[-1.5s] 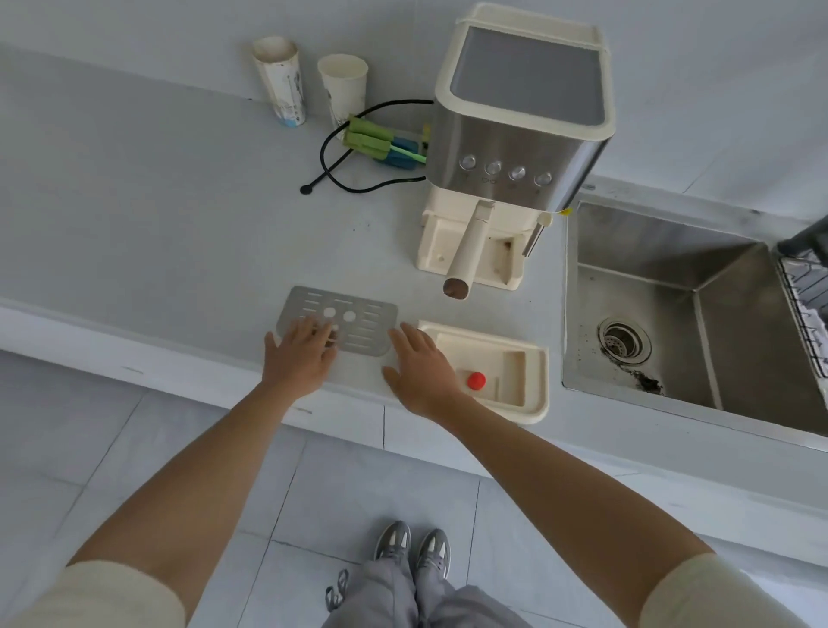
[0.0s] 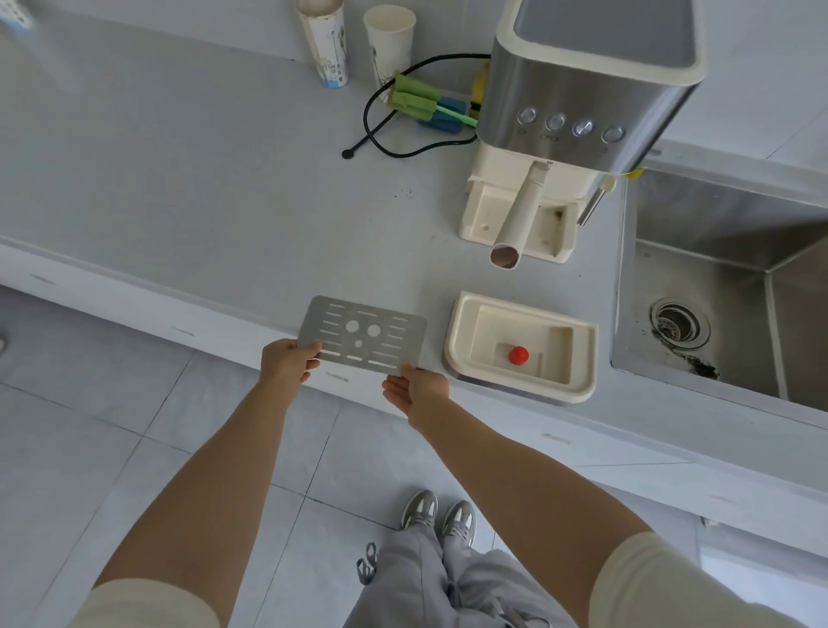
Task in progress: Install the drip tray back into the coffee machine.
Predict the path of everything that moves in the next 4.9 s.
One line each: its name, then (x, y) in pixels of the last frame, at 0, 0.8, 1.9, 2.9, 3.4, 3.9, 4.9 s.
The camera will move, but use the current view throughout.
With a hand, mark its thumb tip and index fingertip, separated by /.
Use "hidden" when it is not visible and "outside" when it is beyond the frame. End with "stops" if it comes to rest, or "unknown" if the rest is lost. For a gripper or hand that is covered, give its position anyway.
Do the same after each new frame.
slotted metal drip grate: (362, 334) (436, 322) (522, 343) (524, 345) (529, 329) (519, 263) (520, 226)
cream plastic drip tray: (521, 347) (521, 347) (521, 347) (522, 350) (529, 334) (518, 269) (519, 230)
left hand: (319, 345)/(316, 348) (383, 317)/(369, 327) (474, 323)/(453, 319) (487, 401)/(461, 319) (487, 373)/(474, 315) (474, 302)/(462, 251) (480, 253)/(467, 211)
right hand: (396, 369)/(388, 374) (492, 359)/(495, 323) (564, 366)/(582, 347) (542, 406)/(587, 329) (555, 385)/(594, 312) (539, 313)/(572, 254) (536, 268)/(567, 219)

